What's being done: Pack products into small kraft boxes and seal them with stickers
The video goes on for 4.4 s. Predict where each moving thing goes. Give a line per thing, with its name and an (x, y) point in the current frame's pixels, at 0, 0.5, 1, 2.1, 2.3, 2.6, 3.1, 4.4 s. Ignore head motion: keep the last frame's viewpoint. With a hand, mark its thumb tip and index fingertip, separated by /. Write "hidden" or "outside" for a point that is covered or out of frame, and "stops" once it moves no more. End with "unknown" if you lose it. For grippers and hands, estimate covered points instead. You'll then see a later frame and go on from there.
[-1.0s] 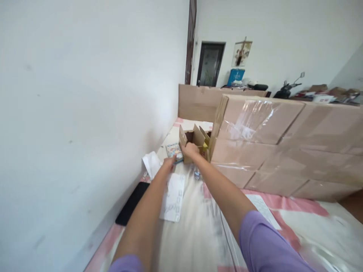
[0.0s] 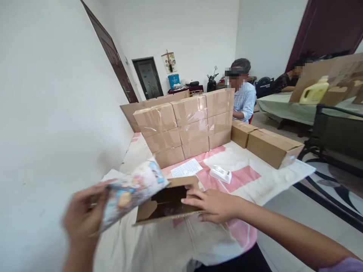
small kraft box: (168, 202) (183, 214) (180, 211) (193, 209) (193, 202) (185, 192) stops
colorful printed pouch: (133, 190) (192, 210) (177, 203) hidden hidden hidden hidden hidden
left hand: (122, 191)/(118, 194) (164, 199)/(176, 200) (154, 203)/(161, 200) (177, 210)/(182, 199) (201, 216)/(189, 193) (193, 203)/(190, 190) (245, 192)/(232, 170) (233, 180)/(236, 183)
right hand: (198, 220)/(182, 201) (212, 226)/(197, 203) (206, 246)/(204, 225) (208, 202)/(211, 186) (216, 191)/(215, 182) (229, 166)/(229, 171) (220, 164)/(225, 171) (235, 181)/(236, 187)

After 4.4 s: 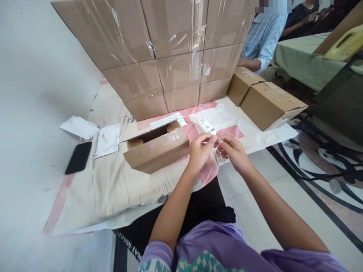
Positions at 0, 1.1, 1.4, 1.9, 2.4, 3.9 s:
small kraft box: (157, 147) (159, 147) (157, 145) (122, 150) stops
piece of clear tape: (216, 141) (169, 130) (166, 127) (138, 140) stops
left hand: (217, 137)/(219, 140) (171, 135)/(171, 125) (161, 128)/(163, 124) (139, 134)/(142, 131) (176, 130)/(169, 126) (177, 129)/(176, 125)
right hand: (219, 139)/(218, 144) (179, 135)/(175, 118) (185, 124)/(183, 113) (179, 123)/(180, 114) (180, 116)/(184, 117) (178, 116)/(179, 119)

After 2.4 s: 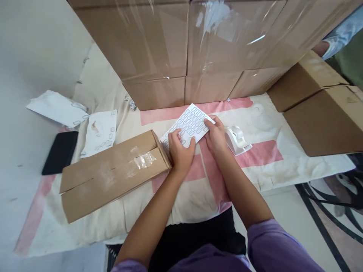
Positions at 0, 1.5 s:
white sticker sheet: (188, 127) (181, 119)
left hand: (195, 139)/(187, 132) (197, 139)/(198, 133)
right hand: (206, 120)/(209, 122) (202, 119)/(201, 123)

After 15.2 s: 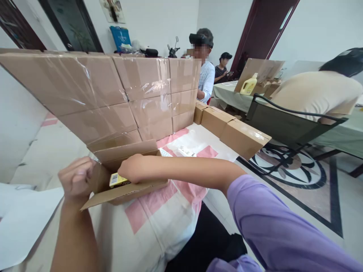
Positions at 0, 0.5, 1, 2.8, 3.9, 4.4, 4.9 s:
small kraft box: (125, 178) (132, 174) (129, 174) (144, 179) (136, 179) (129, 180) (129, 180)
yellow product carton: (118, 180) (122, 176) (128, 173) hidden hidden hidden hidden
right hand: (135, 179)/(133, 181) (131, 177)/(118, 171) (151, 170)/(157, 168) (160, 165)/(154, 145) (169, 157)/(164, 151) (194, 147)/(193, 153) unknown

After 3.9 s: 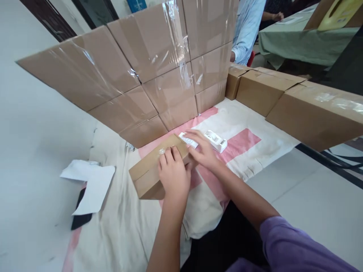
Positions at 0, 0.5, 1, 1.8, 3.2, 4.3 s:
piece of clear tape: hidden hidden hidden (222, 154) (170, 150) (168, 147)
left hand: (186, 164)/(175, 148) (208, 162)/(209, 154) (220, 148)/(205, 133) (218, 150)/(220, 149) (174, 152)/(156, 135) (170, 141)/(166, 143)
right hand: (190, 147)/(185, 140) (223, 133)/(223, 140) unknown

